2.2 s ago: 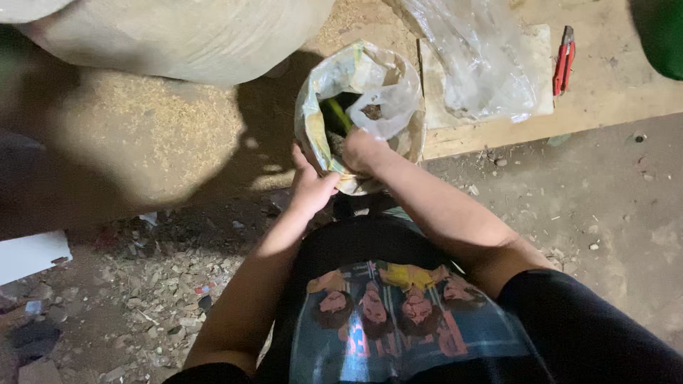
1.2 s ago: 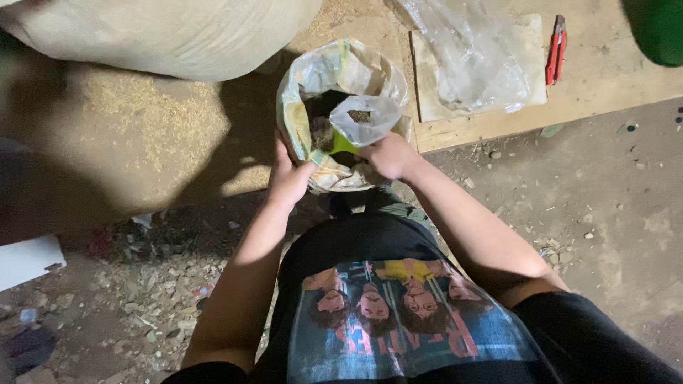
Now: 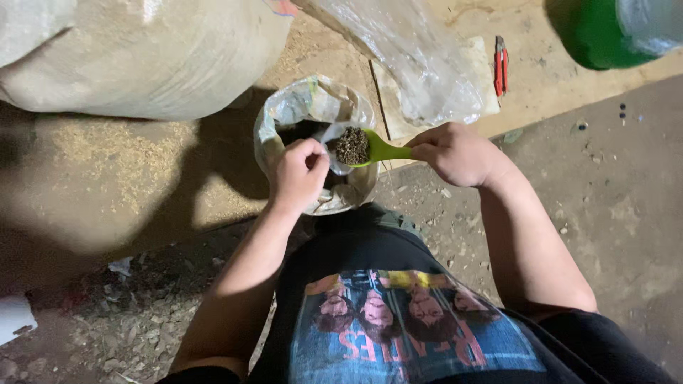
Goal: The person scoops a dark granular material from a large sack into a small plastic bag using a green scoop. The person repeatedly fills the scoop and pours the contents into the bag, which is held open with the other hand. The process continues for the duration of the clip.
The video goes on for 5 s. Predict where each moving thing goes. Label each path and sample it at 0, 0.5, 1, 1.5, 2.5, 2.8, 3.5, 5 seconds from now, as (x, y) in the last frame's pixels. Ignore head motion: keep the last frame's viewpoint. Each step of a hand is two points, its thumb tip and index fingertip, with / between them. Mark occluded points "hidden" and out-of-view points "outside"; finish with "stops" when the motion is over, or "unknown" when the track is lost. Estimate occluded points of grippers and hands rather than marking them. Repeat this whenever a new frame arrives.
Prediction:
green plastic scoop: (377, 149) (358, 110) (378, 152) (333, 141) (377, 79) (376, 87) (369, 76) (371, 81)
small clear plastic bag: (336, 147) (331, 123) (322, 122) (343, 121) (343, 134) (351, 149) (356, 155) (366, 155)
left hand: (325, 155)/(324, 158) (309, 126)/(311, 124) (303, 105)/(304, 107) (295, 177)/(281, 165) (322, 144)/(327, 138) (329, 147)/(335, 142) (328, 150)/(330, 144) (340, 152)/(335, 147)
right hand: (416, 151)/(409, 151) (397, 132)/(387, 119) (417, 155)/(406, 156) (376, 156)/(360, 141) (376, 143)/(389, 137) (368, 139)/(372, 128) (366, 146)/(369, 132) (369, 150)/(377, 139)

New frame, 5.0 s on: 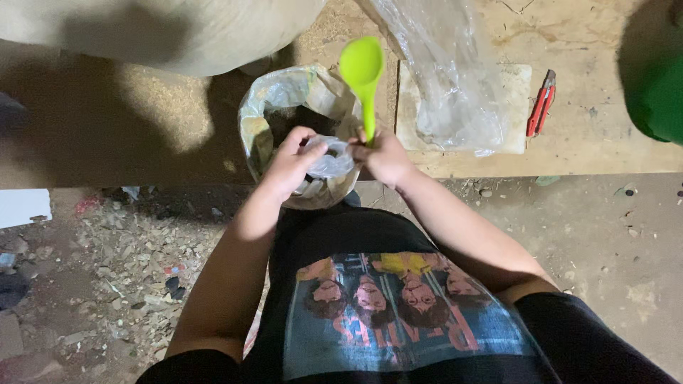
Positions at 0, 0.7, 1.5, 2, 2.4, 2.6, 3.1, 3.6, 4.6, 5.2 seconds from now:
green plastic scoop: (365, 83) (357, 33) (343, 170) (314, 148) (303, 140) (305, 152) (316, 145) (340, 165) (328, 134) (330, 128)
small clear plastic bag: (330, 158) (311, 111) (281, 116) (281, 116) (281, 116) (281, 116) (281, 116) (281, 116) (264, 136) (263, 139)
left hand: (321, 148)/(318, 142) (300, 124)/(305, 92) (265, 150)/(235, 126) (278, 150)/(253, 135) (281, 129)/(264, 106) (282, 126)/(266, 107) (285, 123)/(262, 107) (276, 122)/(272, 122) (292, 137)/(289, 136) (296, 112)/(294, 94)
right hand: (350, 153)/(359, 144) (338, 104)/(349, 98) (374, 181)/(377, 175) (331, 156)/(334, 154) (318, 152)/(322, 154) (316, 156)/(318, 158) (334, 147)/(334, 153) (378, 166)/(377, 166) (344, 137)/(358, 145) (354, 151)/(361, 149)

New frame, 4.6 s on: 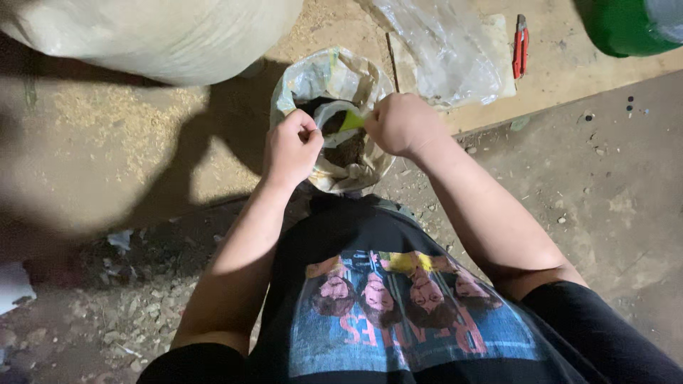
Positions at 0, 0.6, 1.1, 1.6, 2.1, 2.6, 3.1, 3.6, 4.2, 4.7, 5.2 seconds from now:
green plastic scoop: (351, 122) (360, 113) (358, 155) (358, 148) (357, 142) (357, 137) (391, 132) (368, 98) (354, 89) (392, 85) (360, 148)
small clear plastic bag: (336, 122) (334, 126) (332, 101) (342, 76) (354, 86) (364, 86) (388, 77) (395, 86) (380, 88) (358, 102) (351, 110)
left hand: (316, 130)/(313, 130) (317, 105)/(313, 87) (313, 102)/(313, 86) (303, 107)/(306, 94) (299, 100)/(301, 93) (303, 101)/(299, 88) (310, 101)/(306, 84) (326, 94)/(324, 78) (318, 97)/(312, 82) (308, 114)/(300, 87) (288, 110)/(290, 107)
right hand: (370, 121)/(382, 127) (388, 131)/(393, 128) (386, 165)/(392, 158) (347, 120)/(350, 116) (339, 140)/(344, 141) (381, 134)/(381, 137) (433, 127)/(429, 132) (398, 93)/(407, 94) (379, 104)/(395, 101) (432, 98)/(441, 95) (376, 152)/(389, 146)

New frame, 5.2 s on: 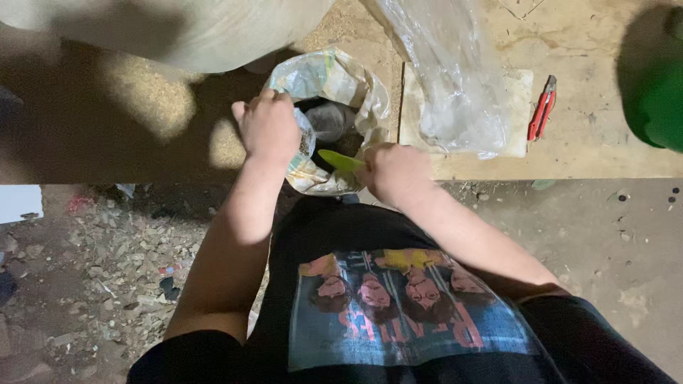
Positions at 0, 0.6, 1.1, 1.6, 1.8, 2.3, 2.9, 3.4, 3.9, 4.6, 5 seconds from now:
green plastic scoop: (344, 162) (368, 144) (344, 79) (347, 59) (361, 52) (385, 58) (346, 58) (344, 49) (362, 105) (322, 89) (337, 84)
small clear plastic bag: (315, 125) (316, 120) (317, 125) (325, 118) (333, 117) (337, 118) (329, 128) (331, 125) (337, 133) (327, 132) (322, 131)
left hand: (283, 112)/(286, 109) (288, 109)/(294, 89) (296, 114)/(302, 104) (299, 113)/(301, 108) (309, 113)/(312, 107) (312, 105)/(317, 98) (306, 99)/(311, 107) (320, 119)/(325, 114) (319, 139)/(326, 138) (311, 135)/(322, 131) (311, 133)/(323, 121)
right hand: (357, 169)/(372, 166) (397, 160)/(411, 164) (345, 138)/(350, 133) (356, 125)/(364, 119) (362, 115)/(372, 110) (362, 123)/(372, 117) (345, 118)/(346, 112) (341, 113)/(349, 104) (377, 123)/(388, 118) (341, 102)/(340, 96) (340, 100)/(344, 94)

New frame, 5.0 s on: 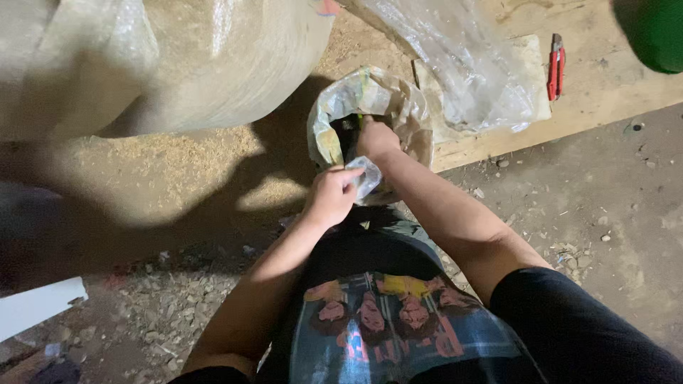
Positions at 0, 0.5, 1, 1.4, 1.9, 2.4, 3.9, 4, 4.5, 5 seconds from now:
green plastic scoop: (360, 119) (349, 140) (400, 152) (395, 182) (374, 174) (370, 153) (354, 173) (361, 175) (393, 192) (373, 162)
small clear plastic bag: (364, 178) (363, 182) (351, 172) (353, 177) (356, 175) (346, 153) (344, 148) (345, 150) (344, 158) (355, 165)
left hand: (353, 182)/(363, 168) (352, 188)/(360, 183) (349, 190)/(343, 159) (355, 197)/(359, 154) (353, 193)/(362, 154) (336, 167)/(334, 148) (321, 132)/(321, 135) (321, 133)/(318, 135) (325, 139)/(322, 141) (348, 151)/(346, 146)
right hand: (366, 134)/(367, 126) (378, 148)/(373, 147) (447, 164)/(434, 166) (440, 188)/(432, 184) (394, 177)/(404, 178) (396, 168)/(401, 164) (374, 171)/(370, 175) (387, 174)/(385, 180) (445, 184)/(436, 186) (404, 158)/(407, 160)

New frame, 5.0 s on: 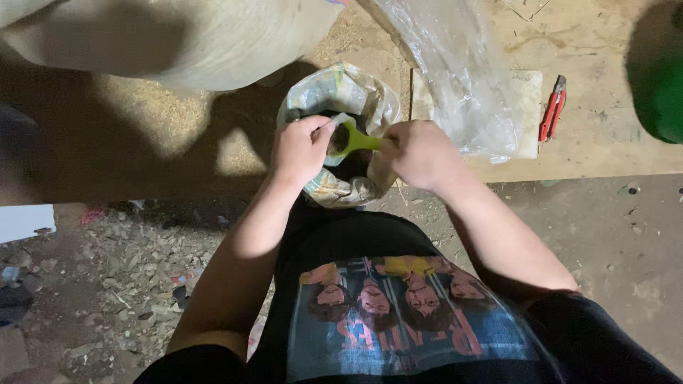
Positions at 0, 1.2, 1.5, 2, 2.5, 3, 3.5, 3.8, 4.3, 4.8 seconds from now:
green plastic scoop: (354, 140) (335, 159) (332, 162) (335, 151) (375, 165) (360, 136) (358, 125) (361, 169) (338, 161) (322, 156)
small clear plastic bag: (336, 141) (333, 123) (333, 125) (327, 121) (331, 128) (335, 133) (331, 128) (332, 124) (327, 122) (317, 131)
left hand: (331, 125)/(331, 120) (310, 105)/(318, 107) (309, 107)/(317, 107) (299, 103)/(300, 101) (312, 109)/(311, 114) (325, 116)/(328, 119) (313, 106)/(312, 113) (306, 99)/(307, 100) (302, 103)/(307, 108) (298, 103)/(303, 107)
right hand: (385, 140)/(389, 145) (355, 176)/(363, 173) (338, 161)/(341, 162) (364, 158)/(366, 161) (421, 163)/(417, 168) (396, 142)/(400, 143) (395, 153)/(402, 147) (397, 186)/(406, 182) (346, 142)/(351, 137) (330, 157)/(332, 160)

